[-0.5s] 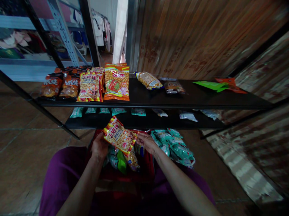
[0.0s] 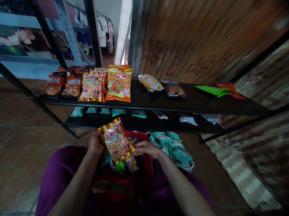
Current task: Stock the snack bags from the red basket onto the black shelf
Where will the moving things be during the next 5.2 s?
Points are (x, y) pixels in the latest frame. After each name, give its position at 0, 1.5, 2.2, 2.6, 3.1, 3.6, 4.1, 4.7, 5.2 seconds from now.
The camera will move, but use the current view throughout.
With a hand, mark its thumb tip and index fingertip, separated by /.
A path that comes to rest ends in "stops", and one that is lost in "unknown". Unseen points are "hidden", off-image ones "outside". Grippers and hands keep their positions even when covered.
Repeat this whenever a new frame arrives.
yellow striped prawn cracker bag: (116, 141) (129, 138) (130, 141) (131, 139) (133, 139) stops
left hand: (104, 130)/(104, 128) (119, 146)/(118, 146) (136, 159)/(132, 162) (137, 165)/(135, 164) (122, 144)/(121, 142) (124, 150)/(123, 147) (127, 149)/(127, 143) stops
right hand: (135, 149)/(134, 151) (137, 132)/(135, 134) (139, 132)/(135, 134) (136, 135)/(133, 134) stops

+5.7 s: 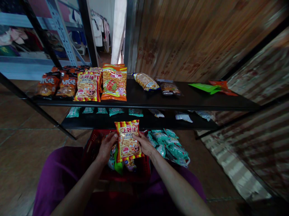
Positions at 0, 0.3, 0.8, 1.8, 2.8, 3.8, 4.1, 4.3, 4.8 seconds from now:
yellow striped prawn cracker bag: (128, 140) (127, 144) (125, 147) (127, 141) (118, 135) (113, 139) (116, 142) (118, 142) (101, 136)
left hand: (118, 135)/(118, 133) (118, 127)/(117, 127) (117, 128)/(116, 131) (119, 142)/(122, 142) (112, 141)/(114, 140) (104, 158)/(104, 145) (106, 162)/(106, 146) (107, 161)/(106, 146) (98, 146)/(104, 138)
right hand: (132, 136)/(131, 133) (130, 140)/(128, 135) (131, 136)/(128, 134) (138, 128)/(137, 127) (130, 147)/(128, 143) (123, 156)/(125, 151) (123, 153)/(125, 146) (123, 153)/(127, 142) (105, 172)/(103, 157)

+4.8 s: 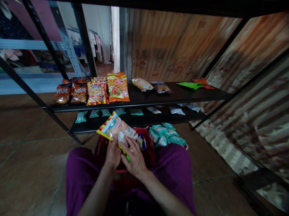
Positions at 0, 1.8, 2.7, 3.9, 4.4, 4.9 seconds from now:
yellow striped prawn cracker bag: (117, 128) (134, 132) (117, 141) (115, 131) stops
clear yellow snack bag with blue ends: (136, 155) (136, 155) (136, 155) (131, 146) (131, 151) (135, 150)
right hand: (125, 155)/(122, 143) (138, 143)/(139, 134) (122, 149)/(123, 142) (128, 144)/(128, 144) (133, 159)/(130, 156) (141, 154)/(140, 155)

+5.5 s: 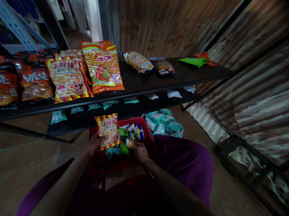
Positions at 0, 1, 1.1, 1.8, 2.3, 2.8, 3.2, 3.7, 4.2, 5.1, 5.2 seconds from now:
yellow striped prawn cracker bag: (108, 131) (118, 129) (119, 130) (123, 124) (120, 106) (109, 111) (108, 107) (101, 100) (102, 105) (105, 106) (105, 105)
left hand: (109, 137)/(107, 130) (116, 137)/(115, 128) (115, 137)/(115, 127) (118, 132)/(116, 124) (113, 118)/(114, 109) (103, 122)/(104, 115) (102, 118)/(103, 111) (97, 109)/(97, 104) (95, 114)/(97, 109) stops

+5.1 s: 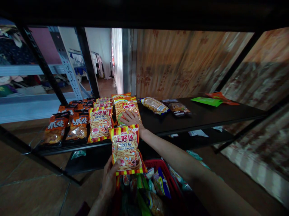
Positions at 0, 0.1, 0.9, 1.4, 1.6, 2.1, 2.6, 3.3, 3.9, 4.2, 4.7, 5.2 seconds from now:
yellow striped prawn cracker bag: (126, 149) (126, 149) (125, 148) (131, 148) (130, 146) (131, 148) (132, 149) (136, 151) (135, 152) (147, 155) (141, 172) (140, 180)
left hand: (120, 159)/(118, 151) (120, 159)/(119, 150) (119, 158)/(118, 150) (123, 159)/(123, 151) (125, 156)/(124, 148) (125, 160)/(125, 150) (126, 162)/(126, 151) (130, 164)/(131, 153) (129, 168)/(131, 155) (140, 171)/(140, 156) (138, 187)/(138, 171) (138, 196)/(138, 179)
right hand: (122, 128)/(119, 119) (123, 129)/(119, 120) (124, 126)/(121, 118) (147, 141)/(143, 134) (145, 152)/(142, 142) (140, 155)/(140, 144) (140, 157)/(140, 145) (146, 157)/(145, 146) (147, 161)/(146, 148) (158, 163)/(157, 151) (154, 182)/(151, 166) (152, 192)/(151, 173)

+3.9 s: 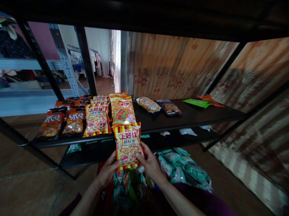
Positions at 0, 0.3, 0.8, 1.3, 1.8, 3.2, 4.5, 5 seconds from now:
yellow striped prawn cracker bag: (128, 145) (138, 147) (133, 163) (132, 170) (123, 170) (113, 136) (107, 132) (96, 133)
yellow striped prawn cracker bag: (97, 119) (97, 119) (97, 119) (97, 119) (97, 119) (97, 119) (97, 119) (99, 113)
left hand: (122, 158)/(124, 148) (132, 160)/(133, 149) (129, 174)/(130, 162) (129, 182)/(130, 169) (124, 181)/(124, 171) (113, 140)/(109, 134) (105, 135)/(100, 132) (91, 134)/(90, 134)
right hand: (138, 152)/(138, 142) (147, 154)/(148, 144) (143, 170)/(142, 157) (141, 179)/(142, 164) (132, 179)/(132, 164) (123, 138)/(119, 129) (114, 113)/(113, 117) (109, 109)/(106, 104)

